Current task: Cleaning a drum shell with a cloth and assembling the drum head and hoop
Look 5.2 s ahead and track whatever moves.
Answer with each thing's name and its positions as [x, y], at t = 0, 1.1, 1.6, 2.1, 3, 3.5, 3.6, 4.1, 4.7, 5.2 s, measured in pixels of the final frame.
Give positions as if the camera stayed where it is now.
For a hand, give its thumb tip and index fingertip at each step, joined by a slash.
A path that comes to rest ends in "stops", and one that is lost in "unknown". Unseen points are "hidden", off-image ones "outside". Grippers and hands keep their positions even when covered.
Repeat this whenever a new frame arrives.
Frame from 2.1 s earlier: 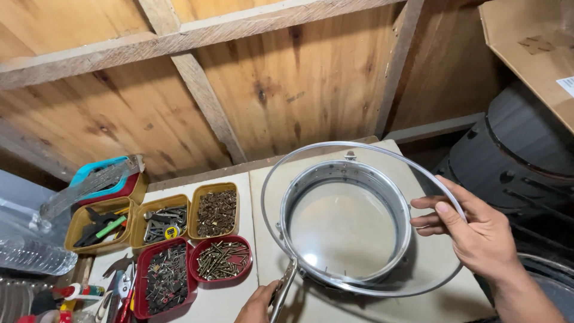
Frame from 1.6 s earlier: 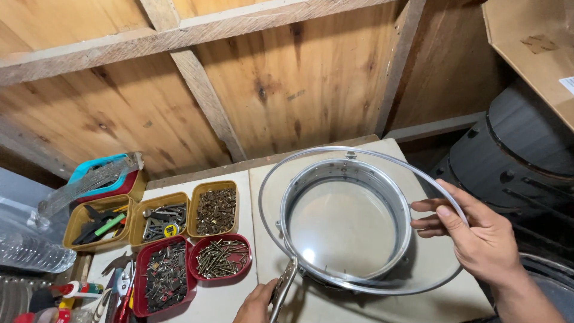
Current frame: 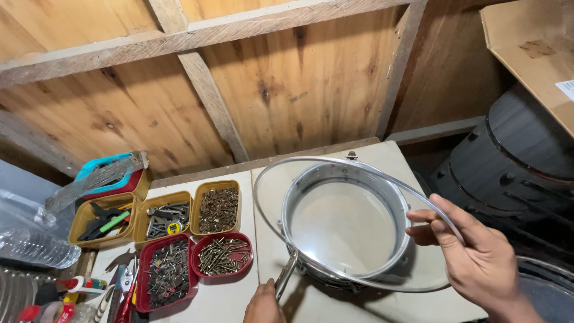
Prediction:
clear drum head with metal rim: [357, 224] [404, 207] [410, 206] [412, 207] [410, 207] [405, 209] [400, 209] [377, 210] [350, 205] [348, 202]
silver locking pliers: [284, 280] hidden hidden [283, 300] [284, 295] [190, 263] [176, 262] [258, 283] [282, 306] [280, 303]
right hand: [437, 224]/[430, 196] [478, 202]/[485, 175] [486, 204]/[492, 179] [489, 209]/[497, 181] [486, 210]/[493, 183] [477, 197]/[480, 169] [473, 194]/[473, 167] [440, 183]/[436, 160] [397, 168]/[390, 145] [396, 167]/[387, 143]

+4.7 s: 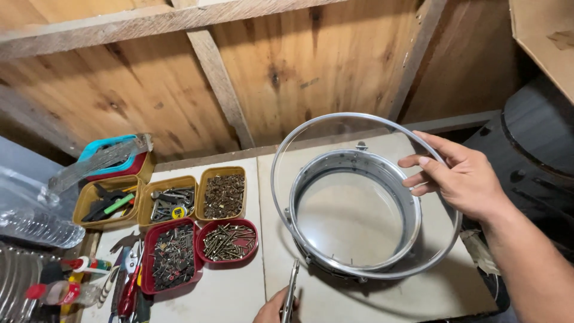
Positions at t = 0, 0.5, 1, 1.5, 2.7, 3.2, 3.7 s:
clear drum head with metal rim: [366, 196] [365, 193] [410, 167] [421, 183] [413, 182] [406, 192] [399, 188]
silver locking pliers: [290, 294] [286, 291] [318, 267] [323, 270] [312, 261] [309, 263] [306, 262]
left hand: [291, 311]/[299, 291] [286, 319]/[291, 282] [326, 304]/[329, 274] [322, 307]/[317, 253] [313, 298]/[304, 262] [305, 296]/[305, 268] [304, 294]/[302, 275]
right hand: [419, 159]/[412, 135] [419, 159]/[410, 134] [485, 133]/[475, 100] [517, 154]/[505, 115] [524, 168]/[518, 128] [510, 182]/[504, 144] [494, 191]/[501, 140]

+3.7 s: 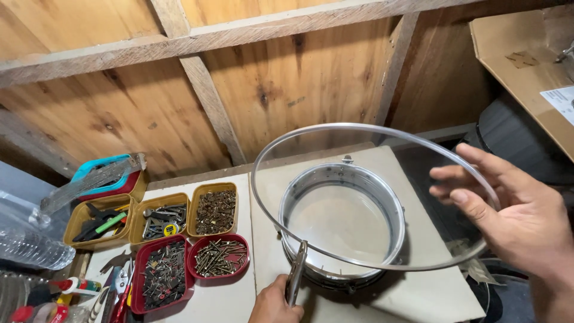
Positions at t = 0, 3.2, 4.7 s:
clear drum head with metal rim: [375, 196] [395, 229] [381, 228]
silver locking pliers: [296, 275] [252, 306] [241, 273]
left hand: [294, 307]/[292, 288] outside/[230, 321] [220, 271]/[246, 266]
right hand: [457, 196]/[459, 150] [455, 244]/[446, 245] [403, 277]/[403, 262]

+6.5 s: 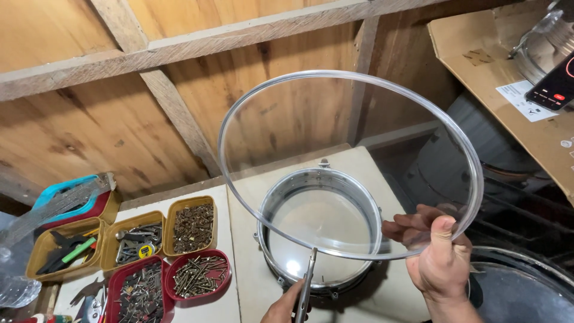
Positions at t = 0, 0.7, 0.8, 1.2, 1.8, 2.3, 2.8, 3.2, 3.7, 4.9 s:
clear drum head with metal rim: [351, 165] [346, 170] [346, 170] [346, 172] [351, 170] [320, 200] [305, 200] [292, 210] [295, 214] [284, 211]
silver locking pliers: [306, 287] [307, 287] [307, 287] [307, 287] [305, 285] [294, 293] [278, 291] [272, 296] [276, 298] [266, 299]
left hand: [316, 322]/[306, 275] [312, 319]/[308, 275] [313, 318]/[308, 275] [312, 319]/[311, 291] [299, 315]/[310, 295] [300, 322]/[298, 300] [298, 309]/[280, 311] outside/[270, 318] outside/[272, 319] outside/[265, 306]
right hand: [447, 218]/[418, 212] [441, 222]/[416, 214] [441, 222]/[415, 215] [440, 223]/[414, 219] [450, 218]/[423, 204] [420, 234]/[394, 230] [398, 234]/[374, 230] [377, 240]/[355, 238] [380, 230]/[364, 219] [376, 236]/[362, 222]

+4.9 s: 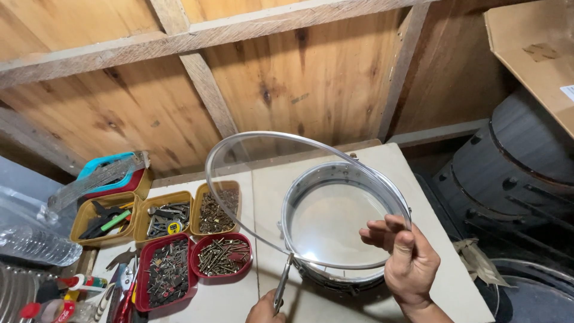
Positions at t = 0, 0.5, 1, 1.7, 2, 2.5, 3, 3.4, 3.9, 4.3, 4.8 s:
clear drum head with metal rim: [309, 200] [306, 200] [302, 199] [313, 195] [314, 195] [314, 194] [314, 193] [315, 191] [316, 191] [317, 190] [320, 195]
left hand: [278, 313]/[280, 292] [278, 312]/[279, 299] [275, 306]/[277, 300] [285, 299]/[280, 306] [274, 313]/[285, 299] [276, 316]/[285, 299] [275, 313]/[285, 297] [275, 312]/[285, 298] [274, 310]/[285, 296] [277, 309]/[272, 297] [277, 311]/[277, 307]
right hand: [405, 235]/[389, 219] [401, 235]/[385, 218] [396, 234]/[381, 216] [401, 222]/[391, 213] [401, 223]/[391, 214] [402, 222]/[392, 213] [403, 223]/[393, 212] [402, 221]/[392, 211] [403, 219]/[392, 211] [402, 214]/[391, 208] [394, 211]/[382, 208]

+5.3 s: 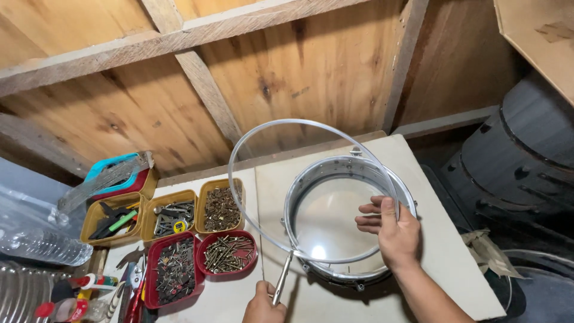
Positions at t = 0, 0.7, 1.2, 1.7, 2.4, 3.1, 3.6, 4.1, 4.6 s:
clear drum head with metal rim: [314, 190] [306, 191] [304, 193] [302, 196] [302, 198] stops
silver locking pliers: [282, 280] [270, 279] [270, 280] [270, 280] [269, 281] [274, 284] stops
left hand: [277, 307]/[273, 297] [262, 313]/[270, 305] [263, 313]/[270, 307] [267, 311]/[264, 310] [267, 307]/[268, 310] [265, 316]/[273, 311] [265, 311]/[267, 313] [265, 314]/[272, 313] [265, 318]/[276, 312]
right hand: [389, 199]/[374, 201] [380, 204]/[365, 206] [378, 206]/[363, 208] [373, 208]/[358, 211] [372, 211]/[358, 213] stops

